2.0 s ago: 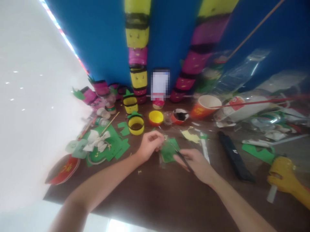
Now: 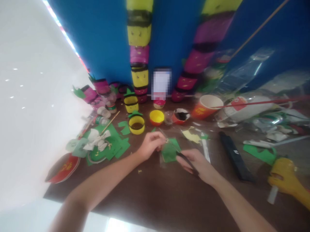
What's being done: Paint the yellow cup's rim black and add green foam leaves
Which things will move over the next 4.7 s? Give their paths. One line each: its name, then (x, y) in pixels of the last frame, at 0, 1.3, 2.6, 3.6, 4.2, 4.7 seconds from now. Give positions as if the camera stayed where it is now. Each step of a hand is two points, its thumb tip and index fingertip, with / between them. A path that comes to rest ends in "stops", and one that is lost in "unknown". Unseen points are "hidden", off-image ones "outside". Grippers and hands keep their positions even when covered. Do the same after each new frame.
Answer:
right hand: (174, 158)/(188, 166) (173, 158)/(189, 166) (173, 158)/(189, 166) (174, 158)/(189, 166) (174, 153)/(185, 160) (172, 160)/(180, 165)

